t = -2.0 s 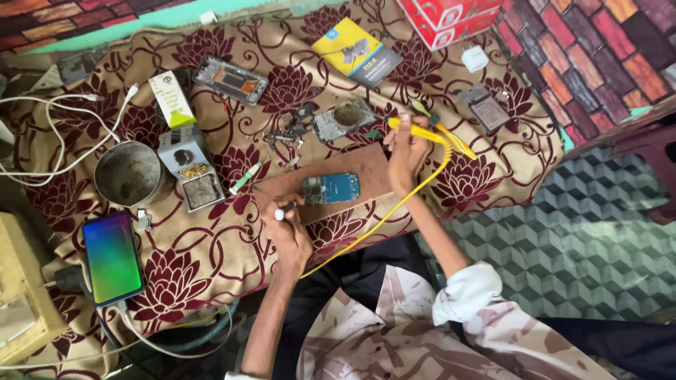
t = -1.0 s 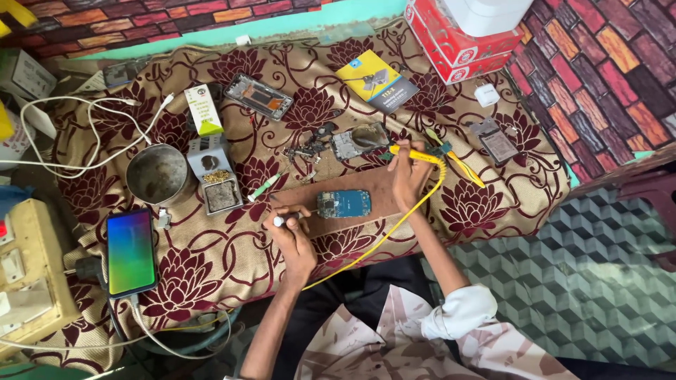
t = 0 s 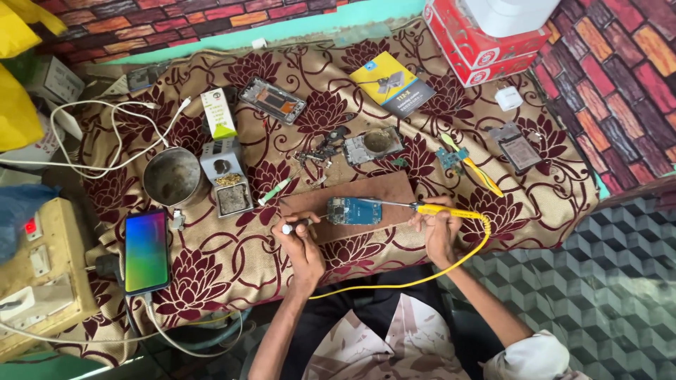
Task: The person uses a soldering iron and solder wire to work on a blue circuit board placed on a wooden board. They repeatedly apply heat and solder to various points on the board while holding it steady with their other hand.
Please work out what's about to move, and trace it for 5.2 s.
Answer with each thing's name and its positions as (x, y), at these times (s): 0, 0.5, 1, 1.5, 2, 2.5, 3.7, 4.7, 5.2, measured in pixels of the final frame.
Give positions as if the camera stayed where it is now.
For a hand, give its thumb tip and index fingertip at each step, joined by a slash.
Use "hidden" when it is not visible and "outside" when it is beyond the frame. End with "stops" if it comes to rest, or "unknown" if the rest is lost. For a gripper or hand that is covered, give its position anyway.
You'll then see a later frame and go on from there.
yellow soldering iron: (425, 208) (414, 212) (411, 210) (406, 202) (410, 191) (426, 193) (407, 205) (409, 193) (404, 191)
small dark screwdriver with white cap: (294, 227) (292, 228) (301, 234) (306, 231) (302, 222) (304, 230) (302, 235) (307, 234) (308, 233)
left hand: (302, 227)/(300, 220) (301, 225)/(298, 219) (309, 228)/(304, 224) (313, 228)/(310, 224) (307, 221)/(301, 211) (311, 226)/(304, 219) (311, 234)/(306, 226) (314, 229)/(311, 227) (315, 229)/(312, 229)
right hand: (447, 209)/(427, 203) (423, 216)/(412, 206) (419, 211)/(409, 207) (415, 200)/(406, 199) (418, 196)/(414, 186) (445, 190)/(428, 185) (417, 202)/(405, 200) (419, 182)/(407, 190) (411, 179)/(402, 188)

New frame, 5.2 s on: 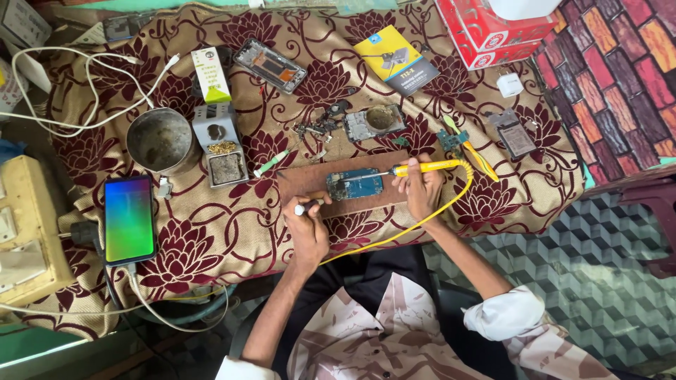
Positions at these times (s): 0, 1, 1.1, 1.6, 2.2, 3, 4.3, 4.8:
yellow soldering iron: (404, 170) (378, 150) (387, 155) (430, 138) (411, 141) (421, 138) (413, 192) (402, 202)
small dark screwdriver with white cap: (305, 207) (306, 210) (307, 211) (298, 214) (299, 214) (301, 211) (299, 211) (295, 216)
right hand: (412, 158)/(401, 167) (361, 151)/(376, 156) (375, 148)/(385, 158) (433, 133)/(426, 136) (411, 136)/(406, 139) (421, 132)/(416, 136) (430, 191)/(416, 185) (411, 208)/(405, 196)

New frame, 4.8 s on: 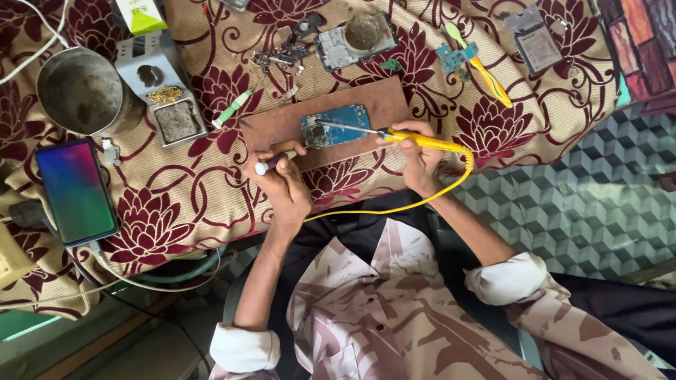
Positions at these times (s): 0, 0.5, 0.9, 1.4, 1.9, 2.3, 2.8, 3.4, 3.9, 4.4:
yellow soldering iron: (395, 135) (396, 135) (398, 129) (405, 115) (360, 80) (321, 73) (330, 56) (327, 59) (334, 55) (334, 69)
small dark screwdriver with white cap: (269, 165) (272, 162) (277, 159) (280, 156) (282, 156) (281, 157) stops
right hand: (406, 142)/(399, 128) (407, 135)/(397, 126) (409, 122)/(398, 119) (418, 102)/(406, 110) (356, 69)/(375, 82) (306, 72)/(325, 72) (319, 64)/(327, 54) (316, 57)/(328, 45) (319, 52)/(337, 62) (321, 65)/(338, 70)

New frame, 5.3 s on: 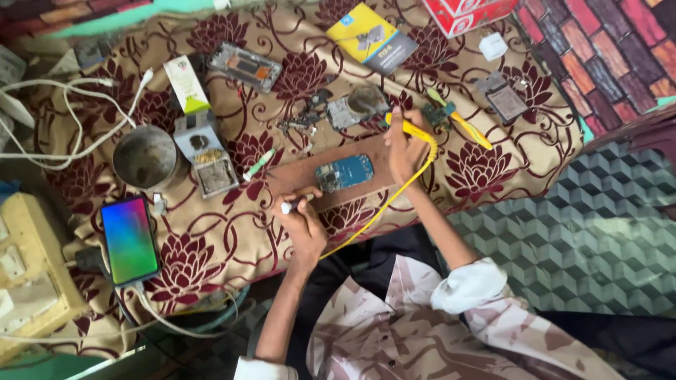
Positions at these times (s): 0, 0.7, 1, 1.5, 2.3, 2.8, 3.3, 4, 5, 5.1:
yellow soldering iron: (396, 122) (390, 128) (388, 123) (402, 146) (399, 179) (400, 163) (403, 159) (400, 161) (360, 134) (359, 136)
right hand: (398, 111)/(396, 124) (388, 117)/(387, 129) (382, 112)/(383, 120) (403, 152)/(404, 136) (401, 180)/(399, 172) (408, 157)/(401, 160) (410, 148)/(406, 152) (405, 153)/(405, 156) (349, 130)/(364, 133) (345, 132)/(362, 137)

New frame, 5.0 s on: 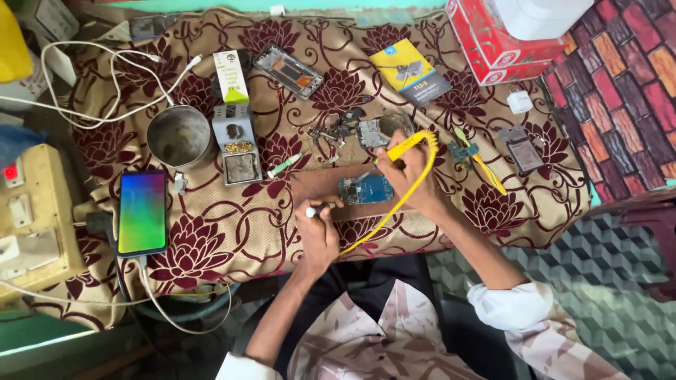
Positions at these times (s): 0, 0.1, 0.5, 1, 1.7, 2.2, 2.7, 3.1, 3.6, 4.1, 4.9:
yellow soldering iron: (390, 156) (389, 157) (400, 156) (451, 146) (426, 142) (426, 144) (430, 201) (414, 211) (408, 210) (412, 204) (361, 133)
small dark screwdriver with white cap: (317, 210) (316, 210) (314, 211) (312, 211) (315, 212) (313, 212) (308, 219) (305, 225) (305, 224) (308, 221) (315, 217)
left hand: (326, 204)/(320, 202) (324, 206)/(319, 204) (324, 208)/(319, 206) (322, 207)/(318, 205) (324, 209)/(319, 207) (323, 208)/(318, 207) (320, 217)/(314, 212) (316, 222)/(311, 217) (315, 219)/(311, 215) (320, 219)/(315, 215) (324, 212)/(319, 209)
right hand: (380, 150)/(393, 156) (377, 152)/(392, 159) (384, 153)/(396, 164) (453, 139)/(452, 147) (428, 133)/(427, 147) (432, 134)/(428, 145) (448, 195)/(433, 195) (423, 209)/(415, 205) (417, 209)/(410, 205) (418, 196)/(411, 199) (348, 136)/(363, 136)

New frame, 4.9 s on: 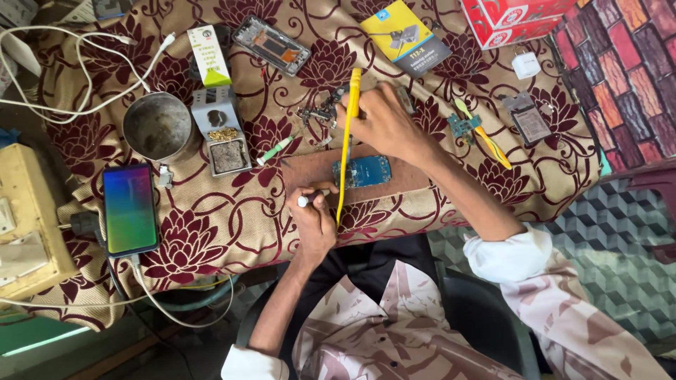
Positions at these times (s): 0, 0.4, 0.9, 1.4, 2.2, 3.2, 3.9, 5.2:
yellow soldering iron: (353, 108) (384, 134) (399, 145) (420, 146) (396, 141) (365, 149) (385, 152) (406, 147)
right hand: (338, 112)/(355, 111) (373, 134)/(383, 133) (406, 131)/(404, 148) (437, 128)/(427, 136) (402, 123)/(400, 139) (351, 141)/(369, 150) (366, 143)/(380, 157) (413, 127)/(413, 148)

